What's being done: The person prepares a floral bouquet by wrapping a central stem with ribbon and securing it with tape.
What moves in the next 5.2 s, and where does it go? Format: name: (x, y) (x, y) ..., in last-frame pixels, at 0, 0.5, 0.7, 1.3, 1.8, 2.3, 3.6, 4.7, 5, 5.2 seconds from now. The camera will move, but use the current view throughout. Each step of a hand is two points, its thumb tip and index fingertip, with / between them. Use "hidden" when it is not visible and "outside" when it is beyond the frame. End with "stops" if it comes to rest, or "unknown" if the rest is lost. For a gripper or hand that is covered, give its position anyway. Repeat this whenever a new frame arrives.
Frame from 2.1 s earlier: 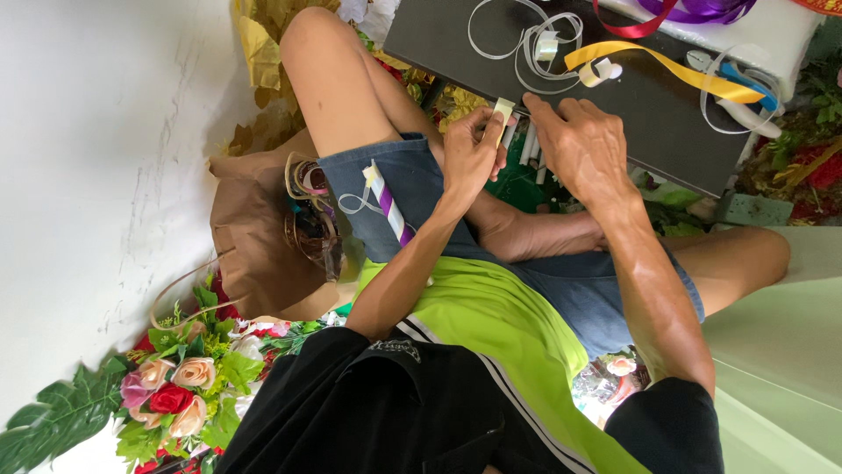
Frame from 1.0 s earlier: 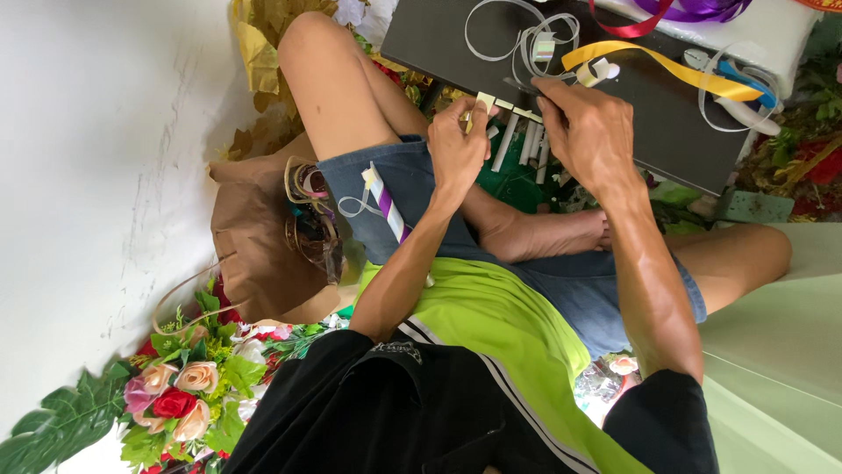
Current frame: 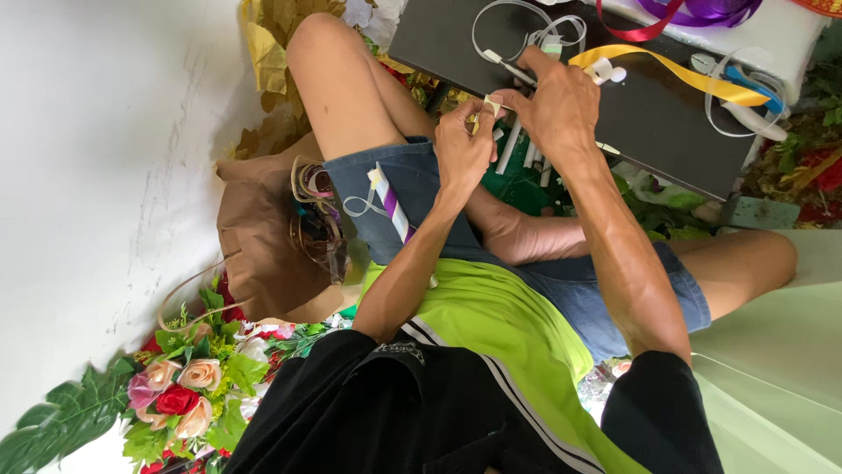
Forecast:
yellow masking tape roll: (479, 121) (478, 121) (479, 120) (479, 119) (478, 120) (461, 113) stops
black utility knife with yellow end: (524, 76) (541, 65) (518, 97) (510, 107) (522, 105) (535, 104) (487, 67) (506, 63) (503, 62) (497, 56)
left hand: (487, 107)/(502, 118) (488, 108)/(503, 114) (488, 109)/(503, 115) (488, 110)/(502, 120) (488, 110)/(501, 116) (468, 101)/(486, 106) (471, 103)/(481, 113) (477, 96)/(487, 114) (475, 97)/(486, 115) (472, 104)/(485, 116)
right hand: (491, 92)/(520, 69) (514, 84)/(533, 62) (534, 98)/(528, 91) (534, 111)/(516, 89) (535, 122)/(514, 84) (554, 113)/(542, 93) (479, 85)/(491, 91) (484, 84)/(497, 83) (479, 87)/(505, 82) (464, 81)/(507, 80)

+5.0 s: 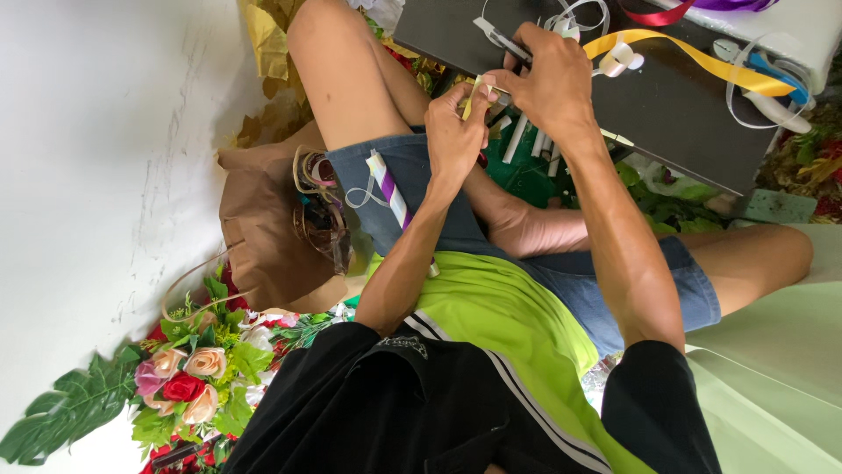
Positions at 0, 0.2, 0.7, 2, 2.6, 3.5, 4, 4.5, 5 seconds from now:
yellow masking tape roll: (471, 103) (470, 106) (471, 104) (484, 113) outside outside stops
black utility knife with yellow end: (513, 49) (506, 42) (511, 74) (607, 115) (694, 139) stops
purple and silver ribbon-wrapped stick: (397, 205) (397, 205) (397, 205) (397, 205) (397, 205) (397, 205) (405, 209) (499, 130) (604, 106)
thin white ribbon: (362, 196) (362, 196) (362, 196) (362, 196) (362, 196) (362, 196) (368, 192) (465, 101) (597, 38)
left hand: (483, 87)/(495, 105) (479, 94)/(493, 107) (478, 91)/(496, 103) (494, 93)/(510, 102) (481, 13)/outside (361, 124)/(351, 122) (344, 171)/(350, 177) (457, 72)/(473, 20) (610, 48)/(595, 56)
right hand: (487, 75)/(514, 70) (471, 69)/(517, 68) (528, 77)/(519, 70) (622, 129)/(614, 135) (709, 156)/(707, 122) (495, 234)/(490, 221) (394, 194)/(410, 193) (496, 112)/(494, 118) (595, 78)/(577, 87)

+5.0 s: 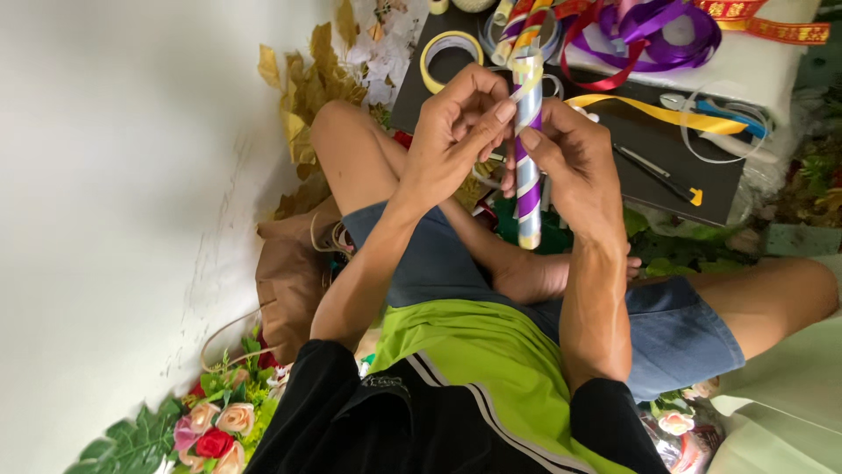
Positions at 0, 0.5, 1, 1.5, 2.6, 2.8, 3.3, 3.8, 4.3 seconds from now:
purple and silver ribbon-wrapped stick: (528, 147) (560, 152) (571, 152) (541, 99) (555, 91) (555, 90) (549, 89) (549, 85) (553, 92)
thin white ribbon: (513, 100) (535, 101) (527, 154) (521, 118) (528, 127) (524, 129) stops
left hand: (512, 106)/(508, 112) (541, 104)/(533, 117) (557, 105)/(547, 112) (525, 60)/(513, 80) (538, 73)/(524, 90) stops
right hand: (520, 128)/(510, 137) (552, 124)/(541, 138) (568, 124)/(575, 105) (530, 137)/(558, 95) (548, 142)/(558, 108) (548, 141)/(555, 111) (535, 145)/(550, 113) (541, 138)/(547, 121) (547, 142)/(550, 131)

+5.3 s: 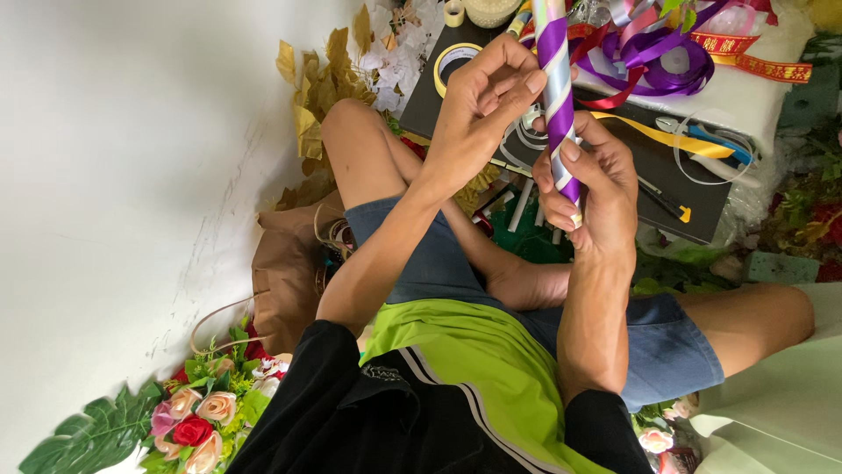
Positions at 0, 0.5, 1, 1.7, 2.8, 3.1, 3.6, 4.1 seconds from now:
purple and silver ribbon-wrapped stick: (559, 103) (561, 106) (549, 121) (589, 42) (608, 81) (612, 82) (616, 89) (615, 92)
thin white ribbon: (518, 147) (537, 137) (525, 148) (522, 110) (561, 116) stops
left hand: (543, 79)/(531, 93) (552, 99)/(539, 110) (553, 105)/(563, 73) (504, 43)/(498, 47) (534, 78)/(513, 95) (534, 80)/(511, 99) (539, 80)/(510, 110) (537, 81)/(509, 112)
right hand: (561, 145)/(539, 127) (543, 144)/(583, 84) (548, 159)/(553, 98) (595, 143)/(580, 146) (573, 120)/(576, 147) (573, 119)/(576, 145) (581, 117)/(583, 143) (583, 116)/(582, 141)

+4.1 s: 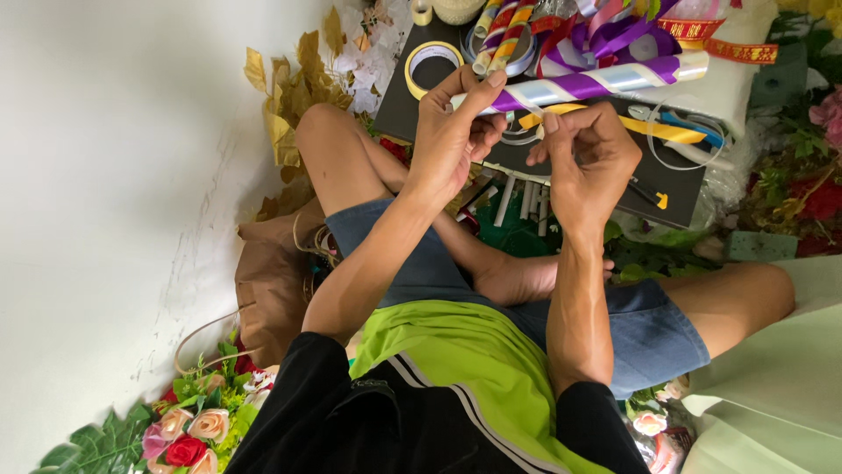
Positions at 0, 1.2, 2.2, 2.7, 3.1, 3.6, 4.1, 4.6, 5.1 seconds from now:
purple and silver ribbon-wrapped stick: (581, 86) (590, 99) (582, 88) (581, 90) (579, 93) (581, 101) (585, 104) (553, 90) (548, 112)
thin white ribbon: (537, 113) (557, 178) (563, 128) (557, 126) (555, 126) (584, 140) (583, 148) (570, 134) (576, 134)
left hand: (503, 79)/(477, 111) (513, 115)/(520, 145) (521, 123)/(533, 119) (521, 125)/(542, 132) (519, 124)/(538, 147) (515, 132)/(531, 159) (524, 137)/(531, 154) (519, 126)/(521, 159) (519, 124)/(532, 163)
right hand: (552, 112)/(553, 136) (554, 124)/(558, 138) (576, 122)/(579, 136) (573, 123)/(574, 131) (570, 121)/(573, 131) (566, 124)/(572, 134) (554, 129)/(563, 141) (590, 131)/(586, 139) (607, 131)/(602, 130)

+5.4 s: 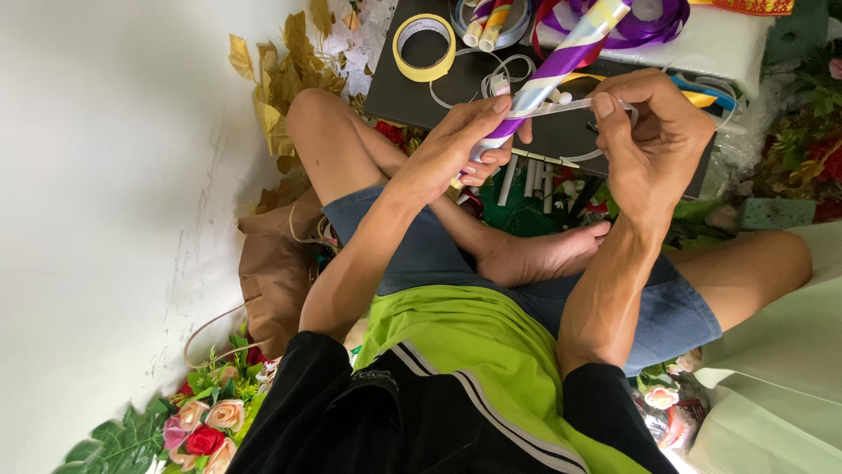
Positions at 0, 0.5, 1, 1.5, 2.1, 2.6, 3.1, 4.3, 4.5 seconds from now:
purple and silver ribbon-wrapped stick: (541, 84) (540, 80) (537, 85) (537, 100) (537, 101) (538, 109) (534, 116) (519, 108) (512, 113)
thin white ribbon: (572, 105) (573, 104) (568, 104) (567, 103) (565, 100) (564, 103) (590, 106) (557, 102) (561, 107)
left hand: (512, 102)/(525, 143) (511, 101)/(518, 141) (511, 113)/(523, 137) (515, 115)/(539, 145) (517, 122)/(538, 137) (526, 128)/(543, 136) (522, 128)/(545, 136) (519, 107)/(526, 125) (518, 106)/(526, 126)
right hand: (602, 94)/(600, 102) (602, 97)/(596, 102) (597, 96)/(591, 99) (592, 90)/(587, 100) (583, 89)/(579, 97) (575, 90)/(571, 99) (569, 95)/(568, 108) (573, 95)/(568, 104) (586, 98)/(578, 107)

